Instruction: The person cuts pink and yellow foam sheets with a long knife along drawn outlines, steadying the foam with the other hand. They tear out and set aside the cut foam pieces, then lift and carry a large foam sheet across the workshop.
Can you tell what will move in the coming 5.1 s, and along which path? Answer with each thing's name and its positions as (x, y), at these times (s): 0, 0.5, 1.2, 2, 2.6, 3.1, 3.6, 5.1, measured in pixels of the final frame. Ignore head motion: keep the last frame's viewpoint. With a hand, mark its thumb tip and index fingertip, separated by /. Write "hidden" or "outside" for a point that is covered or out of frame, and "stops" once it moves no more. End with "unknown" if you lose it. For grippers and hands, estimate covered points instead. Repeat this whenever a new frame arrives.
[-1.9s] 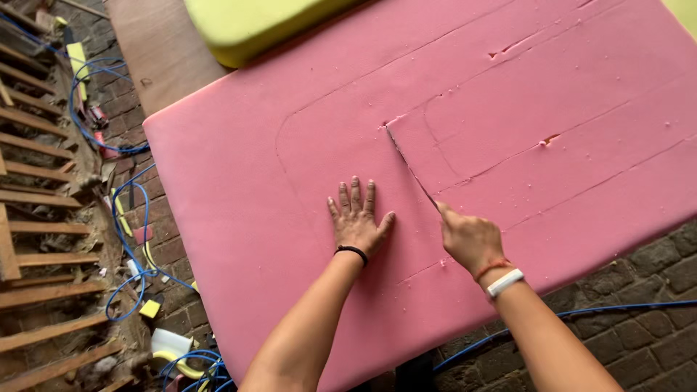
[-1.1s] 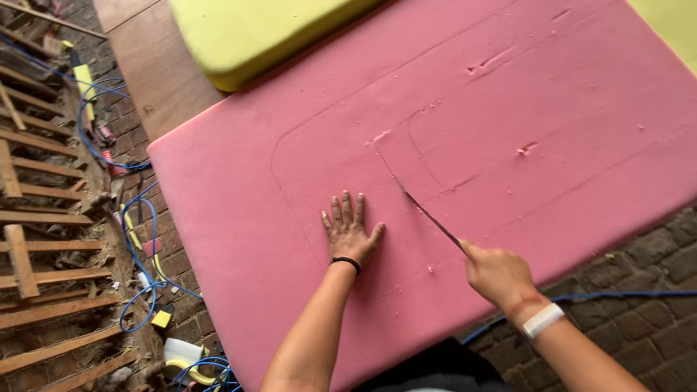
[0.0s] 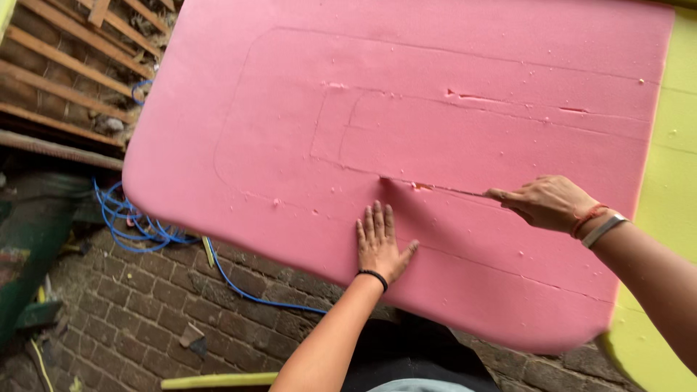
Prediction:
long dark knife blade: (452, 191) (463, 171) (423, 175) (539, 207) (577, 215) (684, 234) outside outside
left hand: (417, 241)/(384, 203) (448, 225)/(415, 191) (474, 222)/(428, 200) (492, 220)/(448, 202) (616, 257)/(559, 233) (674, 283)/(611, 251) outside outside
right hand: (505, 206)/(487, 193) (507, 190)/(492, 175) (468, 183)/(454, 179) (590, 222)/(567, 212) (642, 232)/(618, 222) outside outside outside

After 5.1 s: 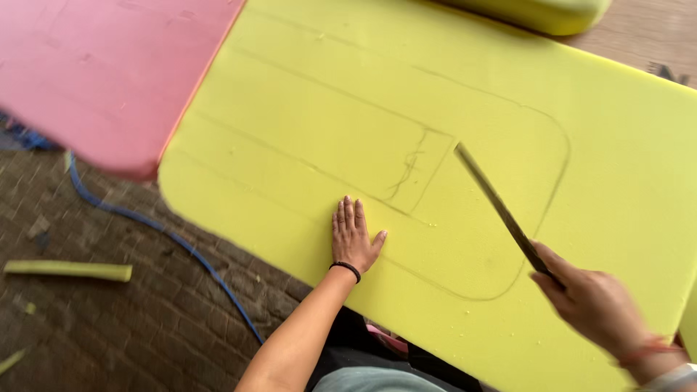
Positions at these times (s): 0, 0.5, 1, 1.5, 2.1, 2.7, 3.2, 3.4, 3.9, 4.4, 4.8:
long dark knife blade: (506, 218) (450, 216) (455, 220) (458, 209) (435, 257) (427, 303) (406, 129) (284, 69) (234, 52) (247, 56) (248, 60)
left hand: (387, 230)/(357, 195) (414, 215)/(419, 179) (416, 221)/(423, 186) (415, 219)/(420, 183) (416, 218)/(422, 181) (417, 223)/(424, 186) (315, 176)/(308, 145) (240, 117)/(217, 93) (195, 75)/(169, 52) (196, 78)/(173, 56) (194, 81)/(171, 61)
right hand: (530, 274)/(534, 241) (427, 259)/(446, 240) (432, 262)/(450, 243) (432, 266)/(446, 248) (416, 296)/(432, 275) (412, 358)/(428, 327) (417, 184)/(427, 163) (314, 106)/(314, 88) (264, 65)/(261, 56) (278, 74)/(265, 56) (285, 78)/(274, 64)

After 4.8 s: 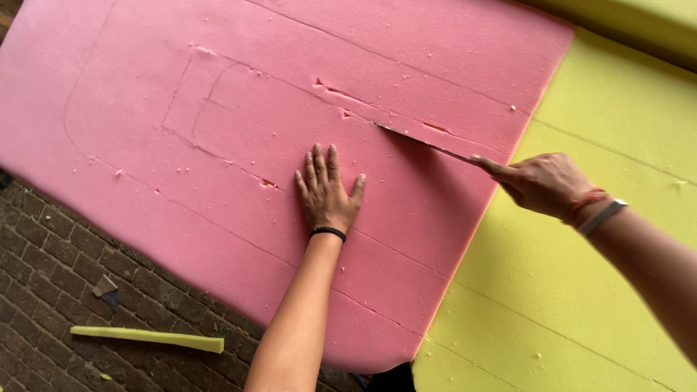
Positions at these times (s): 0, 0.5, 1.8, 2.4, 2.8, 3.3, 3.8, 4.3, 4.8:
long dark knife blade: (436, 147) (490, 180) (616, 244) outside outside outside outside outside outside
rectangular yellow foam strip: (599, 278) (599, 278) (599, 278) (599, 278) (599, 278) (599, 278) (599, 278) (599, 278) (626, 319)
left hand: (360, 175)/(326, 146) (493, 225)/(458, 183) (559, 266)/(523, 221) (671, 342)/(634, 293) (658, 335)/(625, 288) (657, 334)/(625, 287) (625, 277)/(602, 229) (617, 272)/(600, 235) (646, 301)/(640, 267)
right hand: (502, 182)/(482, 159) (553, 206)/(517, 181) (691, 280)/(659, 257) outside outside outside outside outside (677, 319)/outside

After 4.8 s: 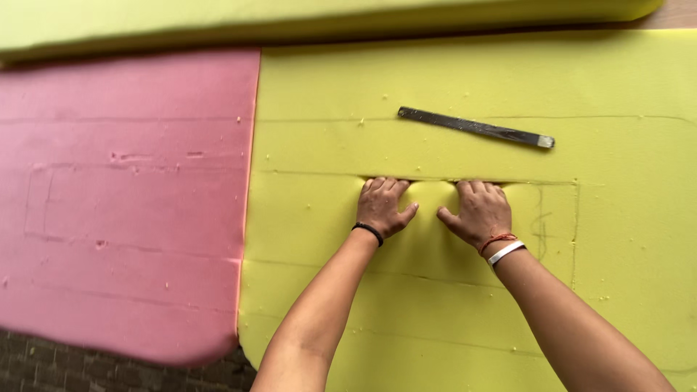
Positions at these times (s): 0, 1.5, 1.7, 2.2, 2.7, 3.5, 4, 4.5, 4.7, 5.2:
rectangular yellow foam strip: (414, 226) (403, 232) (410, 235) (414, 228) (416, 228) (419, 224) (427, 233) stops
left hand: (415, 207)/(406, 183) (498, 251)/(494, 250) (499, 269)/(501, 241) (495, 288)/(510, 240) (468, 261)/(482, 213) (347, 189)/(346, 171) (355, 222)/(352, 208) (360, 273)/(358, 222) (345, 241)/(358, 213) (359, 258)/(358, 215)
right hand: (443, 210)/(464, 189) (501, 251)/(507, 252) (502, 289)/(522, 241) (508, 283)/(534, 246) (514, 256)/(560, 201) (346, 198)/(354, 173) (352, 241)/(363, 218) (374, 272)/(385, 223) (399, 249)/(389, 222) (416, 274)/(453, 223)

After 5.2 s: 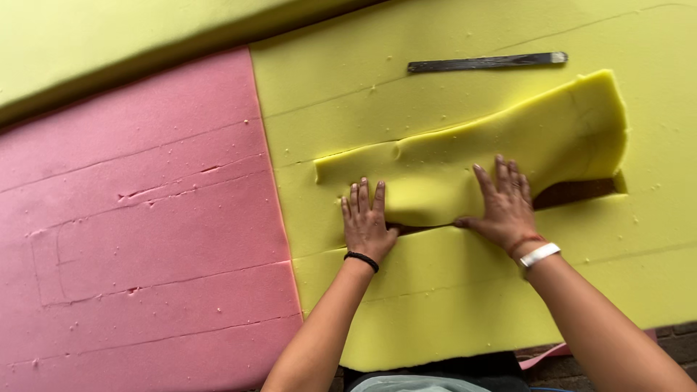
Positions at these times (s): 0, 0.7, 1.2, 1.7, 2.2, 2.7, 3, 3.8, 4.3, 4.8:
rectangular yellow foam strip: (457, 174) (452, 165) (449, 163) (397, 145) (427, 158) (427, 173) (435, 171) (456, 167) (447, 166) (451, 161)
left hand: (392, 226)/(379, 183) (446, 186)/(456, 159) (426, 172)/(443, 155) (396, 213)/(379, 166) (279, 190)/(261, 162) (282, 180)/(275, 159) (287, 175)/(287, 177) (317, 173)/(319, 157) (312, 164)/(316, 154) (318, 176)/(319, 178)
right hand: (454, 222)/(477, 161) (482, 185)/(467, 162) (504, 161)/(553, 122) (467, 118)/(458, 129) (281, 201)/(285, 162) (291, 190)/(299, 165) (292, 180)/(299, 172) (318, 172)/(328, 157) (317, 162)/(322, 154) (324, 176)/(331, 175)

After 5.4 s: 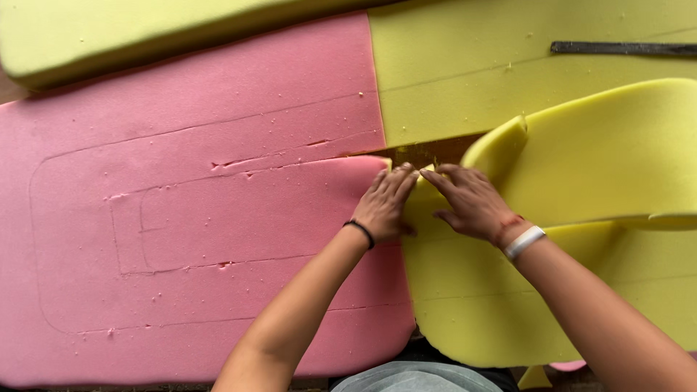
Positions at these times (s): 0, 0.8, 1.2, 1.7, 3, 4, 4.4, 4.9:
rectangular yellow foam strip: (577, 163) (571, 161) (571, 147) (567, 149) (576, 159) (594, 169) (608, 141) (691, 152)
left hand: (417, 233)/(418, 170) (414, 238)/(431, 206) (406, 232)/(421, 187) (404, 213)/(412, 207) (402, 176)/(418, 166) (416, 201)/(426, 184) (429, 194)/(429, 171) (417, 261)/(409, 228)
right hand: (434, 217)/(425, 173) (433, 236)/(440, 191) (429, 236)/(431, 172) (428, 222)/(422, 195) (445, 215)/(451, 202) (464, 259)/(461, 249) (673, 208)/(609, 165) outside

